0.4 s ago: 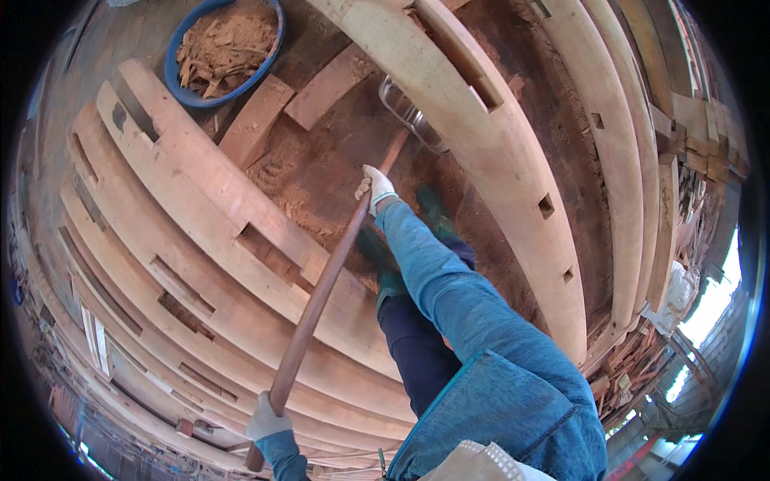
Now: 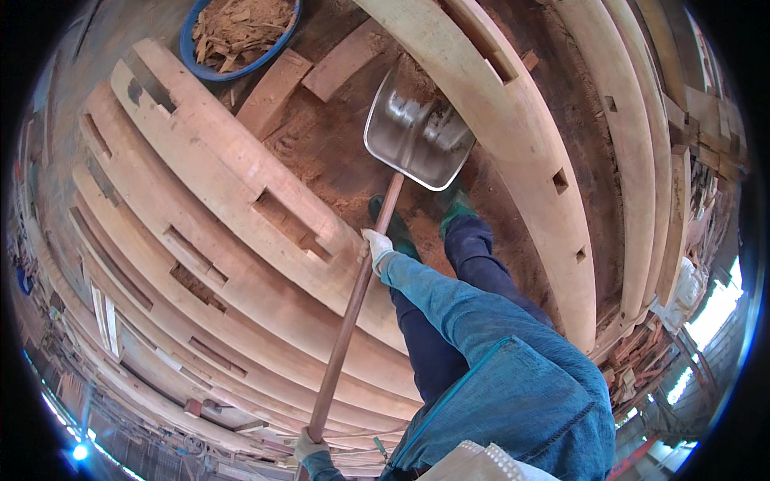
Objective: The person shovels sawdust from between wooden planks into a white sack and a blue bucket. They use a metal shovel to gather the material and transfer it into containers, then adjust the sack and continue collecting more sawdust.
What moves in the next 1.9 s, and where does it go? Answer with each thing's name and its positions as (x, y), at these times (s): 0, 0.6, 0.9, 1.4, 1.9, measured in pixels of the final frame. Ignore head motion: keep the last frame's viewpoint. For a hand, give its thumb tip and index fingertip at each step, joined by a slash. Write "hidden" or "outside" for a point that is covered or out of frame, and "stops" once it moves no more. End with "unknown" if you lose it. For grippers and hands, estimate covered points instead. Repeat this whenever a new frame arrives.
metal shovel with wooden handle: (385, 216) (357, 236) (316, 185) (305, 149) (496, 209)
left hand: (320, 439)/(311, 431) (395, 458)/(381, 454) (407, 429)/(395, 423) (395, 398)/(380, 387) (357, 447)/(337, 435)
right hand: (363, 231)/(366, 238) (344, 277)/(349, 283) (309, 216)/(317, 222) (296, 190)/(302, 191) (402, 290)/(409, 297)

